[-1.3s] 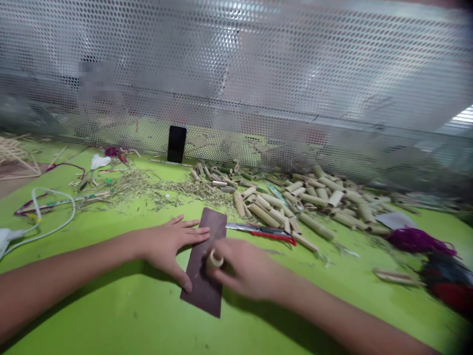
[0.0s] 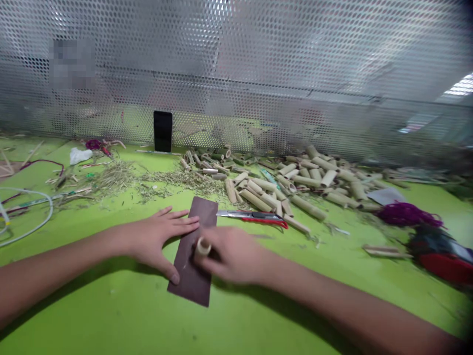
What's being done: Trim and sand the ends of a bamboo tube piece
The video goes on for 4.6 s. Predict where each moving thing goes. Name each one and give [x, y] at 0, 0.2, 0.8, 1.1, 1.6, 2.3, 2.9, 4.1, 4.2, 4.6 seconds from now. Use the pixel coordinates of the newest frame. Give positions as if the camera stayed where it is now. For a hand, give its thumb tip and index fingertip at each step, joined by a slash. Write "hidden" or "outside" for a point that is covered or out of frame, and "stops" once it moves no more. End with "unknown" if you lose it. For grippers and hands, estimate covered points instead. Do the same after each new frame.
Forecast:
short bamboo tube piece: [202, 248] [192, 271] [204, 232] [205, 237] [205, 268] [200, 246] [206, 243] [207, 257] [197, 260] [198, 289]
right hand: [198, 255]/[204, 254] [196, 261]/[202, 258] [199, 247]/[204, 246] [199, 254]/[201, 251] [196, 283]/[207, 277] [193, 268]/[199, 263] [197, 264]/[206, 261] [197, 279]/[202, 270] [192, 270]/[196, 263] [192, 290]/[199, 282]

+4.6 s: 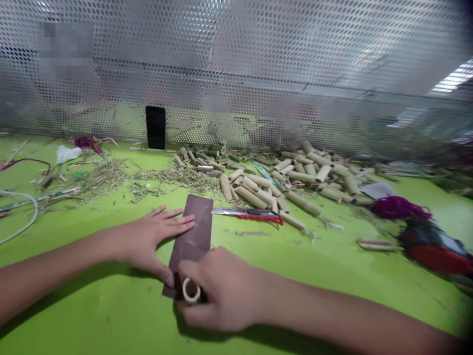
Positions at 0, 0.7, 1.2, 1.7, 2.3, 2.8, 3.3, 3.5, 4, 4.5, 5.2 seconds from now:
short bamboo tube piece: [192, 290] [199, 259] [189, 279] [200, 240] [200, 247] [188, 283] [190, 255] [188, 248] [188, 248] [189, 255] [184, 271]
right hand: [186, 291]/[193, 282] [190, 277]/[201, 272] [185, 282]/[193, 272] [190, 262]/[199, 260] [192, 268]/[203, 267] [184, 288]/[187, 273] [193, 271]/[186, 263] [196, 255]/[193, 254] [189, 255]/[193, 251] [191, 255]/[195, 253] [186, 262]/[189, 256]

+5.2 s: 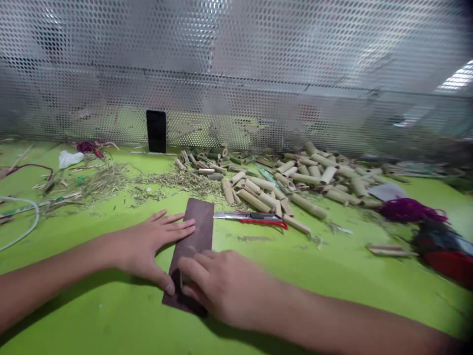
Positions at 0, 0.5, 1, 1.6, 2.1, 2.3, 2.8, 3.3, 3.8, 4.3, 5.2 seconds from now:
short bamboo tube piece: [184, 279] [197, 243] [194, 249] [192, 264] [194, 257] [192, 254] [188, 285] [197, 239] [192, 272] [195, 254] [198, 235]
right hand: [186, 270]/[190, 263] [192, 248]/[198, 247] [192, 254]/[200, 251] [189, 267]/[198, 263] [189, 266]/[198, 260] [189, 262]/[194, 259] [187, 279]/[193, 272] [191, 255]/[195, 252] [185, 269]/[198, 265] [191, 262]/[195, 259] [191, 249]/[199, 247]

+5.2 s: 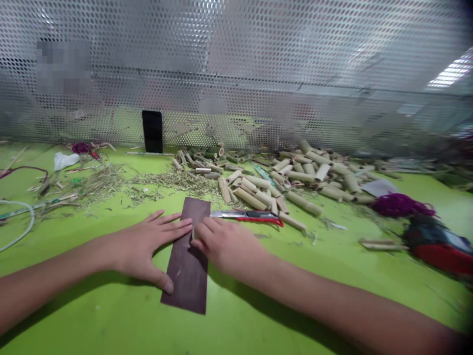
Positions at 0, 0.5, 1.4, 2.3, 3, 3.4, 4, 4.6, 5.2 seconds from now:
short bamboo tube piece: [195, 235] [190, 265] [186, 263] [190, 259] [184, 264] [190, 248] [187, 262] [186, 260] [191, 249]
right hand: [189, 248]/[196, 246] [186, 266]/[197, 260] [190, 268]/[189, 264] [191, 256]/[195, 254] [189, 266]/[192, 263] [192, 252]/[194, 250] [189, 258]/[192, 254] [190, 259]/[192, 256] [192, 247]/[194, 243]

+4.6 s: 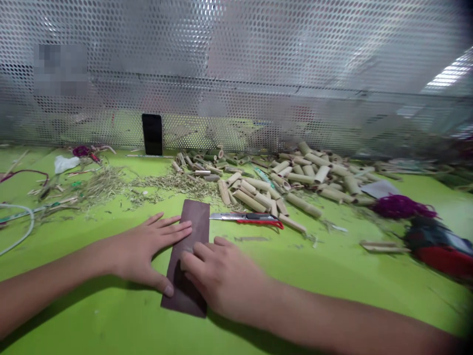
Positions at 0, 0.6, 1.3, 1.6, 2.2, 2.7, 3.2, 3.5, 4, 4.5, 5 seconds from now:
short bamboo tube piece: [186, 262] [190, 251] [200, 232] [196, 236] [198, 263] [204, 230] [193, 260] [199, 233] [188, 237] [188, 240] [194, 242]
left hand: [173, 297]/[191, 228] [172, 292]/[191, 227] [173, 291]/[192, 226] [172, 291]/[191, 226] [176, 295]/[191, 226] [175, 296]/[191, 226] [176, 295]/[192, 226] [179, 294]/[192, 220] [179, 244]/[182, 232] [179, 245]/[182, 240] [182, 241]/[190, 239]
right hand: [189, 261]/[191, 258] [192, 249]/[193, 245] [194, 238]/[196, 223] [191, 247]/[193, 242] [194, 274]/[195, 265] [199, 245]/[203, 242] [192, 259]/[195, 256] [194, 224]/[195, 231] [185, 250]/[188, 232] [186, 253]/[190, 235] [187, 250]/[195, 239]

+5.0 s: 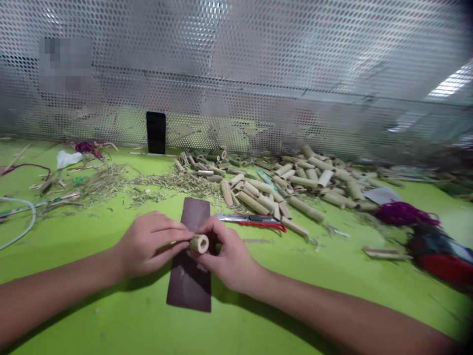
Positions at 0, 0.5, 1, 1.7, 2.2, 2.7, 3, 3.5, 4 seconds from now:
left hand: [186, 242]/[194, 240] [188, 244]/[192, 246] [185, 240]/[185, 241] [187, 234]/[192, 235] [185, 242]/[190, 242] [180, 247]/[183, 246] [177, 242]/[182, 241] [186, 243]/[189, 243] [178, 250]/[183, 249]
right hand: [190, 251]/[198, 240] [191, 253]/[201, 244] [188, 260]/[201, 248] [192, 253]/[197, 244] [193, 254]/[197, 243] [193, 261]/[195, 251] [192, 262]/[194, 249] [193, 257]/[192, 242] [194, 263]/[192, 248]

